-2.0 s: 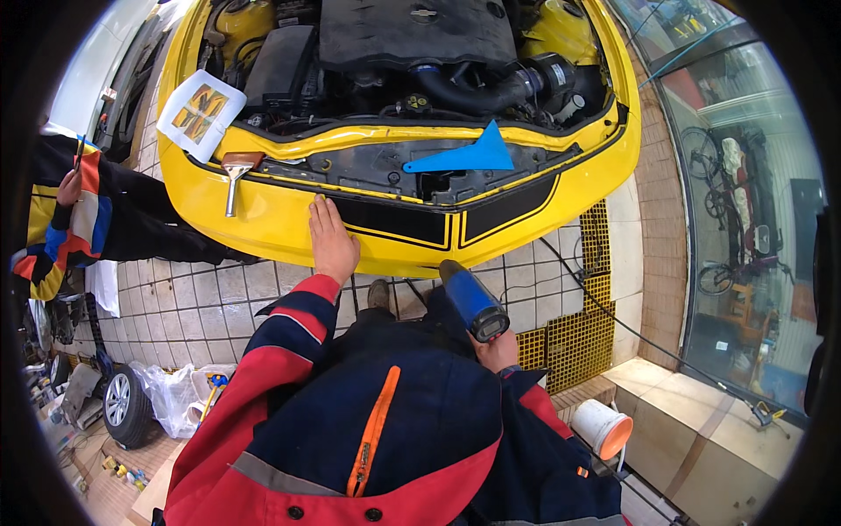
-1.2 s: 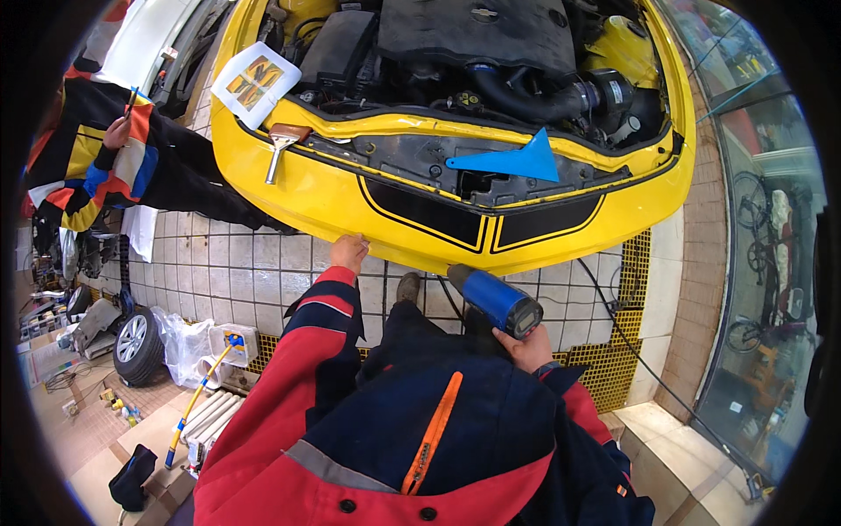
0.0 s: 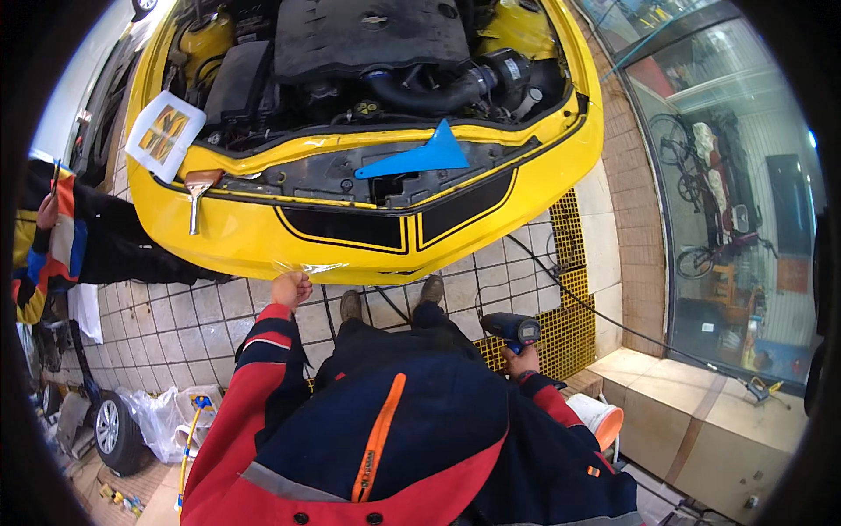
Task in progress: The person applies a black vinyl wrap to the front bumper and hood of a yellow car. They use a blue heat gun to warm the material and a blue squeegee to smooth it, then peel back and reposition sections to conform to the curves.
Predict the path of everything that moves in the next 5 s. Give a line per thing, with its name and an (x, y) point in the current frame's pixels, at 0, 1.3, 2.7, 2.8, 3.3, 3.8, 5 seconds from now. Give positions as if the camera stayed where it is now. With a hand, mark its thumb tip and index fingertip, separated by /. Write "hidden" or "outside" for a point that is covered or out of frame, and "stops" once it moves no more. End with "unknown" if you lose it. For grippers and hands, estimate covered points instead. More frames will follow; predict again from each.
blue heat gun: (511, 329) (472, 320) (489, 316) (489, 316) (481, 298) (463, 291) (491, 323)
left hand: (303, 271)/(308, 276) (327, 263)/(331, 266) (390, 247)/(394, 261) (394, 252)/(396, 269) (395, 270)/(389, 259) (390, 251)/(387, 249) (400, 249)/(381, 262)
right hand: (502, 351)/(510, 353) (466, 343)/(475, 339) (484, 341)/(489, 332) (484, 340)/(489, 333) (476, 324)/(477, 315) (457, 318)/(461, 303) (482, 346)/(485, 339)

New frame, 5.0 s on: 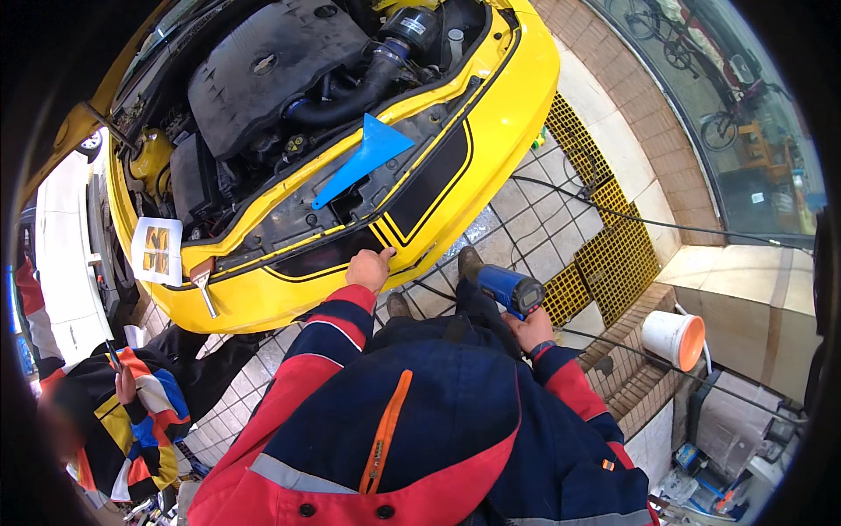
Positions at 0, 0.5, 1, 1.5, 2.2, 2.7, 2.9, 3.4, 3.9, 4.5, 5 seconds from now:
blue heat gun: (507, 288) (492, 275) (472, 266) (475, 269) (469, 253) (438, 279) (442, 285) (440, 259) (439, 269) (474, 283) (460, 280)
blue triangular squeegee: (369, 153) (369, 153) (369, 153) (369, 153) (369, 153) (369, 153) (369, 153) (369, 153) (369, 153) (371, 149) (337, 243)
left hand: (392, 250)/(382, 268) (399, 266)/(377, 263) (391, 262)/(371, 265) (397, 251)/(378, 259) (395, 237)/(382, 263) (373, 233)/(367, 245) (367, 247)/(358, 231) (366, 253)/(362, 225) (284, 282)/(276, 273) (357, 175)/(352, 159) (329, 264)/(325, 261)
right hand: (504, 316)/(508, 306) (493, 303)/(496, 294) (477, 297)/(478, 287) (478, 298)/(480, 284) (473, 284)/(475, 269) (451, 307)/(456, 294) (453, 314)/(462, 301) (450, 293)/(452, 277) (451, 300)/(451, 284) (475, 314)/(479, 297) (465, 312)/(470, 299)

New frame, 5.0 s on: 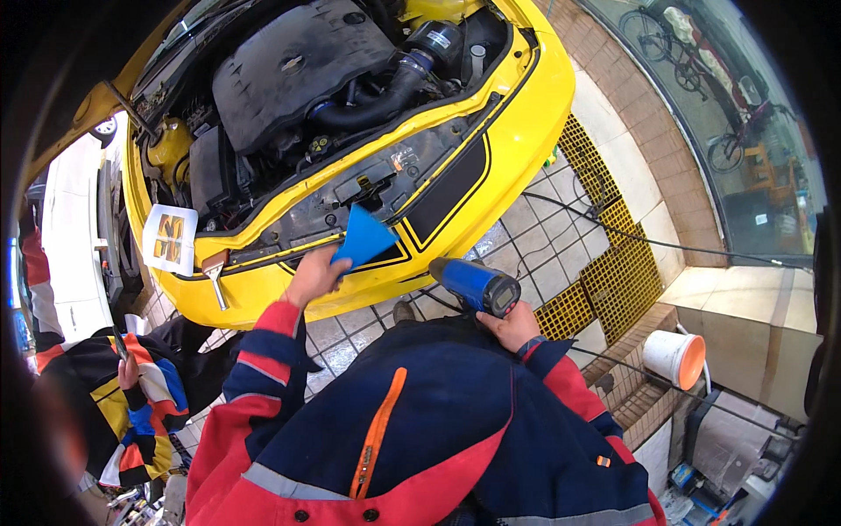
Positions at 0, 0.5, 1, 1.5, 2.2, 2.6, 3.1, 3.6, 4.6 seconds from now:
blue heat gun: (476, 285) (463, 293) (460, 294) (472, 280) (458, 263) (445, 265) (405, 259) (386, 264) (442, 274)
blue triangular squeegee: (360, 241) (365, 260) (397, 264) (374, 297) (385, 274) (385, 290) (360, 289) (335, 285) (347, 269)
left hand: (347, 263)/(343, 260) (346, 266)/(342, 257) (379, 263)/(373, 262) (367, 321)/(357, 280) (405, 298)/(385, 268) (403, 309)/(382, 279) (382, 310)/(363, 282) (359, 304)/(340, 278) (370, 287)/(345, 259)
right hand: (479, 316)/(484, 304) (470, 320)/(474, 307) (468, 321)/(471, 308) (477, 308)/(481, 298) (468, 293)/(470, 282) (458, 293)/(461, 283) (420, 289)/(423, 281) (404, 294)/(407, 283) (448, 305)/(455, 295)

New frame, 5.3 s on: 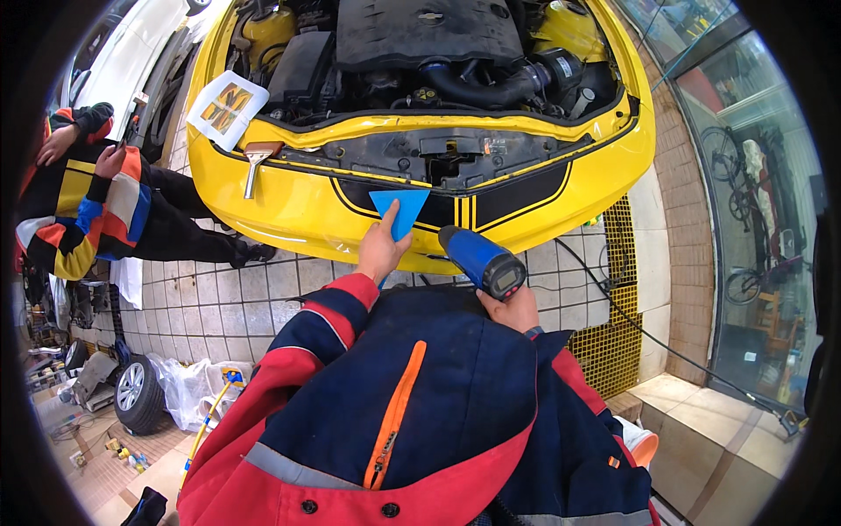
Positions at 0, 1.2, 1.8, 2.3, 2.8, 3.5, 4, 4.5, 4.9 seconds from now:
blue heat gun: (482, 260) (417, 234) (365, 207) (363, 206) (410, 223) (398, 250) (439, 256) (454, 261) (455, 264)
blue triangular squeegee: (398, 212) (334, 201) (342, 220) (338, 208) (339, 197) (352, 235) (380, 233) (369, 196) (378, 143)
left hand: (409, 233)/(393, 197) (347, 235)/(340, 201) (355, 251)/(350, 216) (352, 239)/(348, 211) (345, 229)/(340, 194) (356, 268)/(354, 231) (376, 268)/(373, 226) (368, 227)/(363, 187) (363, 159)/(388, 137)
right hand: (479, 291)/(487, 284) (420, 269)/(429, 256) (379, 239)/(382, 215) (377, 239)/(379, 215) (410, 260)/(419, 248) (412, 281)/(419, 257) (448, 290)/(455, 272) (461, 291)/(469, 281) (464, 297)/(470, 282)

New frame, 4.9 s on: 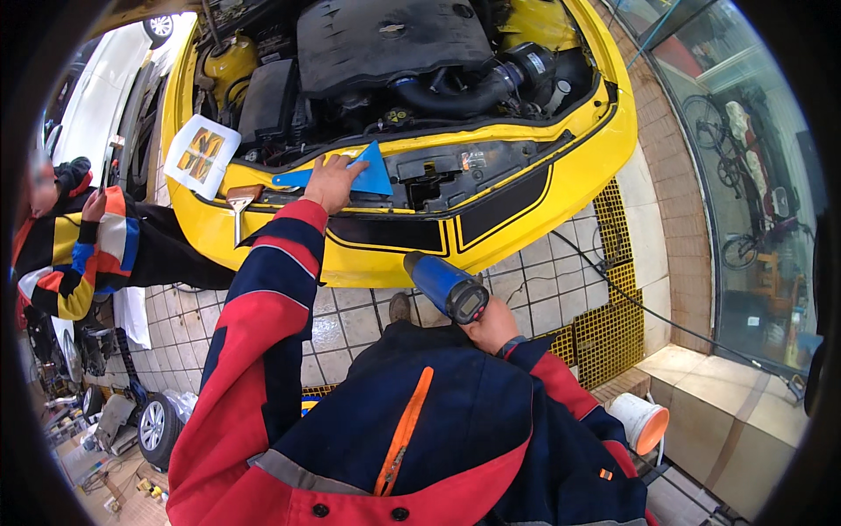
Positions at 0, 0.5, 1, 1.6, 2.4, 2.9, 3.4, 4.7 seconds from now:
blue heat gun: (447, 287) (434, 267) (398, 243) (469, 270) (477, 247) (525, 262) (568, 312) (564, 323)
left hand: (343, 190)/(365, 164) (342, 207)/(347, 194) (348, 246)/(352, 229) (364, 238)/(364, 217) (413, 260)/(419, 232) (424, 247)/(431, 221) (420, 234)/(427, 215) (407, 211)/(411, 200)
right hand: (458, 318)/(463, 301) (452, 298)/(452, 276) (416, 272)/(417, 249) (470, 301)/(474, 289) (479, 278)/(483, 271) (520, 292)/(524, 287) (553, 335)/(557, 331) (550, 344)/(554, 347)

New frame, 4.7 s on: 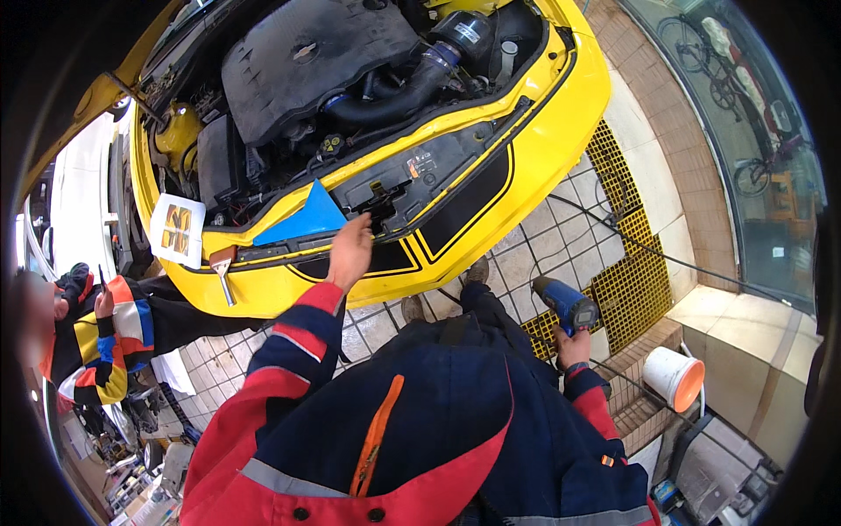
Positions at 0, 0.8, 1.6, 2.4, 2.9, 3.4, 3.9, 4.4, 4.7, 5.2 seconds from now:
blue heat gun: (566, 304) (558, 290) (449, 246) (353, 234) (432, 238) (526, 283) (547, 326) (503, 282) (469, 252) (423, 234)
left hand: (370, 235)/(373, 221) (403, 255)/(399, 244) (333, 269)/(332, 249) (335, 282)/(328, 257) (336, 270)/(335, 250) (332, 264)/(337, 248) (338, 261)/(340, 251) (367, 263)/(366, 242) (363, 261)/(366, 245) (362, 272)/(369, 248)
right hand: (554, 329)/(560, 330) (550, 313)/(555, 314) (459, 281)/(465, 275) (369, 265)/(381, 245) (441, 277)/(450, 270) (517, 317)/(521, 316) (535, 350)/(539, 350) (508, 318)/(510, 309) (480, 288)/(484, 286) (439, 268)/(442, 259)

